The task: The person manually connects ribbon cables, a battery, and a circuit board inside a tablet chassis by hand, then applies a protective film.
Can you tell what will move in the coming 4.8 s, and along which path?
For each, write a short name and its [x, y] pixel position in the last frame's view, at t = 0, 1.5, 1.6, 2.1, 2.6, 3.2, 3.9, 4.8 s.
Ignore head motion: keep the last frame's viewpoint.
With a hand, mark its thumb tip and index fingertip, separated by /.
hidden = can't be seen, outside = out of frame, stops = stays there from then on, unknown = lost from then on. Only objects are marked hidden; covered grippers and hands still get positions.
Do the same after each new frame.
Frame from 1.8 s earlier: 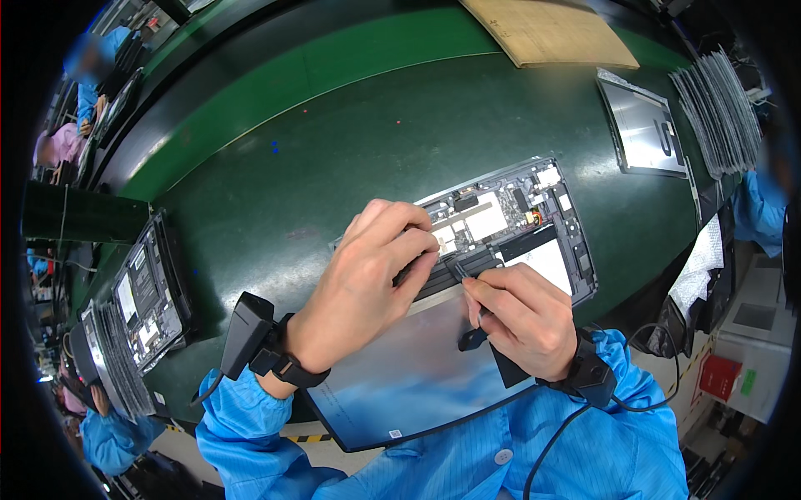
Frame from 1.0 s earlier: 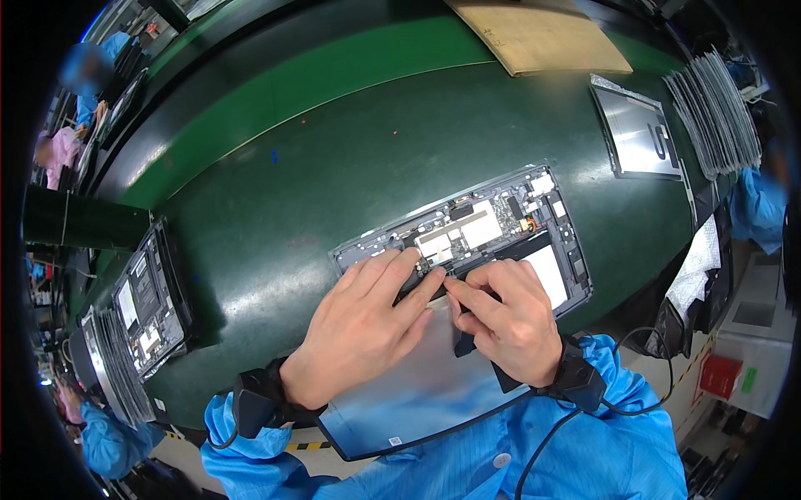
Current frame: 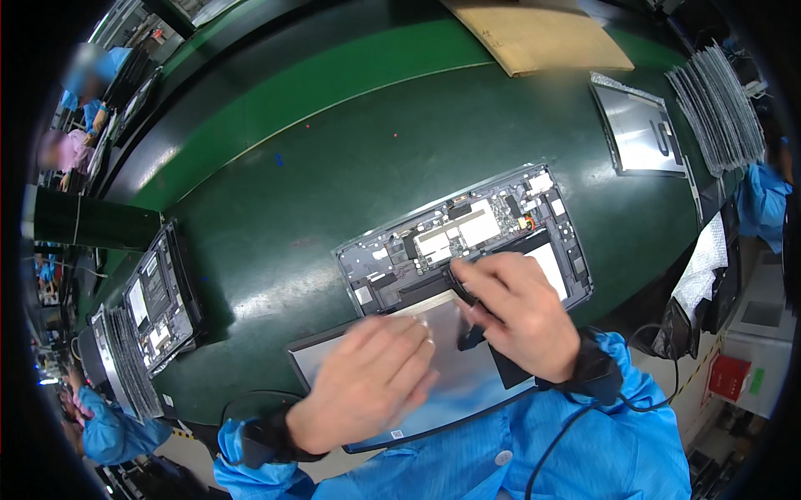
silver display panel with ribbon cable: [416, 365] [199, 106] stops
open tablet chassis: hidden outside outside [485, 258] [480, 262] [492, 265] [483, 263] [482, 264]
left hand: [422, 375]/[432, 334] outside outside/[385, 4] [445, 102]/[446, 110] [460, 162]/[445, 129] [384, 208]/[386, 194] [474, 249]/[507, 219] [483, 225]/[514, 213]
right hand: [478, 307]/[470, 268] [417, 111]/[412, 82] [424, 105]/[421, 82] [550, 264]/[511, 248] [484, 326]/[470, 354] [535, 221]/[535, 199] [527, 220]/[529, 213] [528, 222]/[502, 169]

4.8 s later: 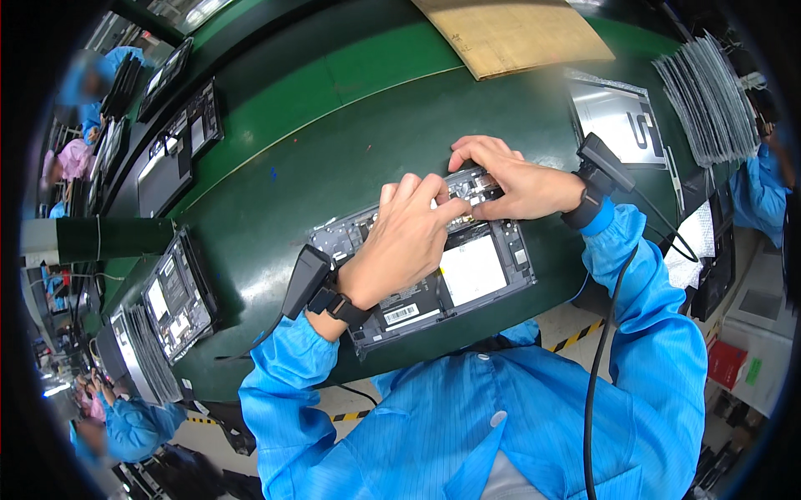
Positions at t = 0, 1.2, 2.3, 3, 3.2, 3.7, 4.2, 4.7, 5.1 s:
open tablet chassis: [425, 260] [427, 260] [433, 232] stops
silver display panel with ribbon cable: [617, 122] [617, 122] [543, 121] [521, 159] [533, 170] [464, 293] [416, 314] [417, 315] [410, 319]
bubble wrap sheet: [608, 81] [608, 81] [562, 104] [663, 242] [683, 272] [682, 254] stops
left hand: [435, 222]/[464, 210] [434, 230]/[461, 211] [452, 102]/[452, 120] [376, 166]/[368, 188] [373, 183]/[351, 204] [317, 324]/[312, 321] [318, 328]/[291, 298] [466, 327]/[468, 304] [437, 300]/[436, 294]
right hand: [481, 215]/[455, 170] [479, 215]/[451, 172] [587, 149]/[598, 135] [632, 216]/[646, 208] [648, 220]/[663, 216] [534, 306]/[508, 296] [508, 311]/[493, 320] [506, 309]/[513, 287] [460, 300]/[461, 295]

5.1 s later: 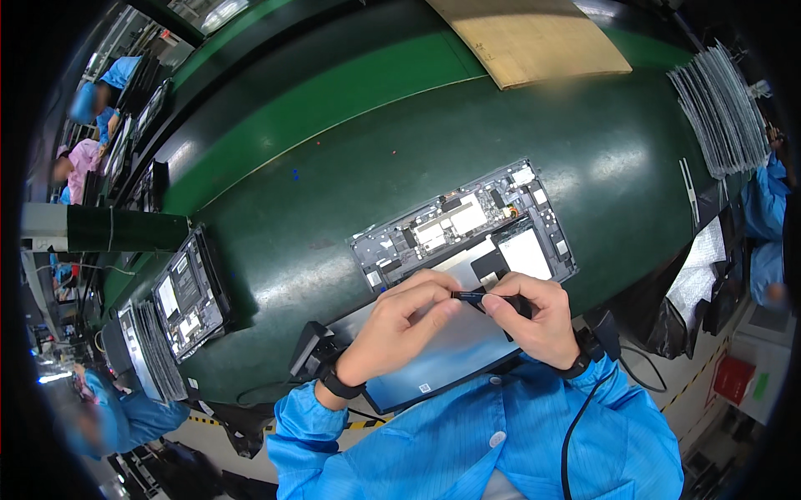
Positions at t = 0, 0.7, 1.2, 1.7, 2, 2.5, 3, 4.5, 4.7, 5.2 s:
silver display panel with ribbon cable: [432, 327] [426, 333] [424, 327] [421, 330] [422, 333] [417, 336] [417, 335] [416, 331] [415, 333] [423, 331]
left hand: [460, 310]/[458, 304] [441, 276]/[444, 287] [433, 254]/[429, 240] [429, 254]/[428, 241] [429, 256]/[427, 243] [435, 328]/[441, 288] [437, 330]/[441, 291] [421, 282]/[440, 251] [420, 284]/[441, 257] [455, 377]/[447, 321]
right hand: [483, 310]/[484, 305] [474, 286]/[463, 274] [470, 279]/[460, 260] [458, 273]/[452, 259] [461, 273]/[453, 259] [462, 280]/[452, 264] [463, 280]/[450, 260] [454, 292]/[448, 264] [453, 292]/[448, 264] [551, 251]/[567, 226]

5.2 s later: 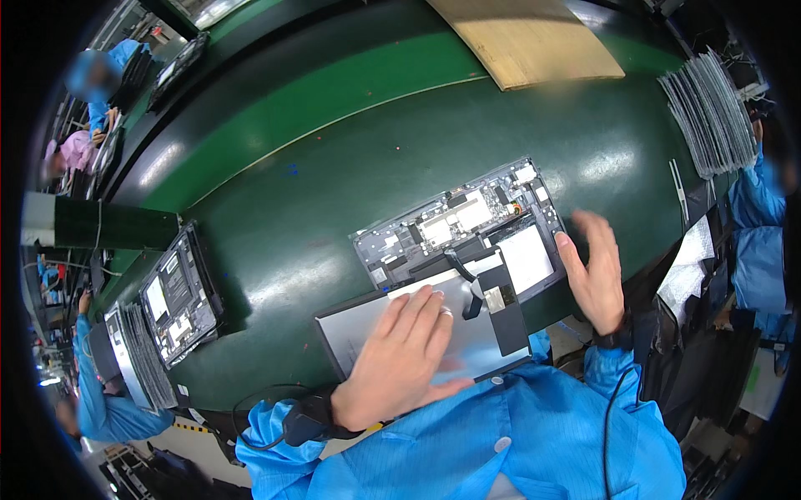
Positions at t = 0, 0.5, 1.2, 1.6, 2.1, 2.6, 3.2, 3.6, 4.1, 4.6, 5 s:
open tablet chassis: [462, 239] [381, 160] [301, 71] [198, 124] stops
silver display panel with ribbon cable: [425, 327] [350, 247] [247, 112] [155, 153] stops
stack of bubble-wrapped display panels: [710, 116] [710, 116] [710, 116] [710, 116] [687, 92] [692, 115] [682, 106] [685, 112] [686, 125] [653, 136] [653, 168]
left hand: [458, 374]/[448, 318] [379, 297]/[388, 230] [268, 136]/[266, 103] [632, 27]/[604, 28] [646, 42]/[628, 44] [646, 56]/[638, 64] [690, 109]/[648, 109] [668, 71]/[660, 88] [666, 84]/[662, 99] [587, 80]/[593, 95] [604, 124]/[601, 145]
right hand: [546, 247]/[561, 222] [493, 155]/[477, 139] [564, 77]/[572, 40] [753, 204]/[741, 198] [717, 160]/[703, 155] [709, 165]/[702, 158] [710, 158]/[700, 149] [709, 157]/[682, 155] [696, 172]/[667, 165] [669, 204]/[630, 190] [646, 244]/[631, 229]

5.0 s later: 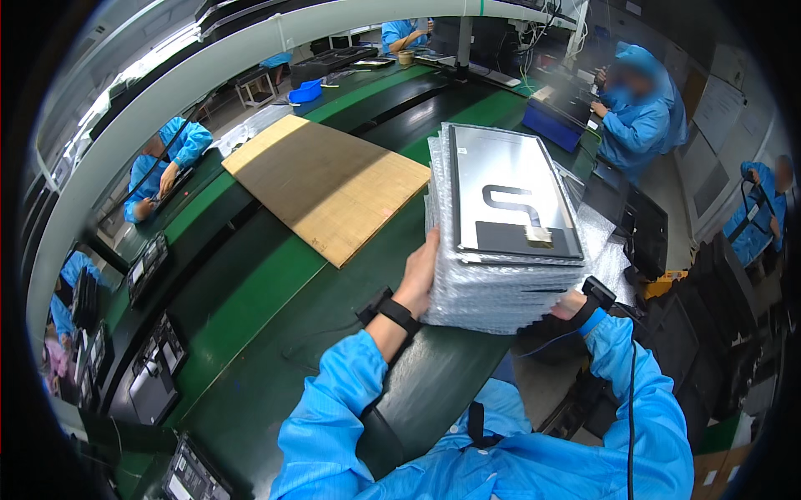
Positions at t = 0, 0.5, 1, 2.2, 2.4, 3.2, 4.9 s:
stack of bubble-wrapped display panels: [503, 225] [505, 232] [515, 236] [420, 250] [418, 254] [440, 210] [473, 202]
open tablet chassis: hidden hidden hidden hidden hidden [280, 169] [272, 187]
left hand: [437, 229]/[452, 240] [407, 169]/[417, 177] [449, 182]/[456, 196] [307, 272]/[328, 267] [319, 279]/[334, 276] [374, 260]/[392, 250] [243, 208]/[246, 211]
right hand: [540, 282]/[523, 279] [540, 299]/[525, 287] [550, 320]/[538, 299] [529, 284]/[523, 262] [515, 294]/[503, 281] [508, 184]/[492, 185] [555, 206]/[540, 203]

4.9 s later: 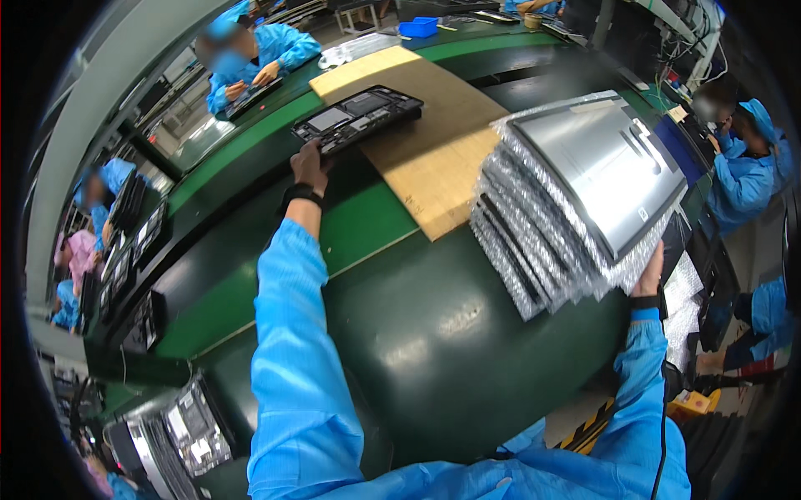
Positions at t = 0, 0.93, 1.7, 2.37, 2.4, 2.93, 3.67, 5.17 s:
stack of bubble-wrapped display panels: [578, 200] [551, 224] stops
open tablet chassis: [358, 119] [395, 412] stops
left hand: [317, 135]/[320, 139] [384, 322]/[379, 292] [339, 412]/[326, 383] outside/[230, 489] outside/[219, 491] [403, 399]/[410, 379] [408, 402]/[423, 373] [401, 404]/[421, 377]
right hand: [660, 242]/[646, 230] [472, 439]/[465, 424] [438, 376]/[434, 367] [437, 372]/[438, 368] [438, 371]/[438, 367] [432, 381]/[435, 375] [441, 376]/[440, 370] [443, 367]/[423, 327]

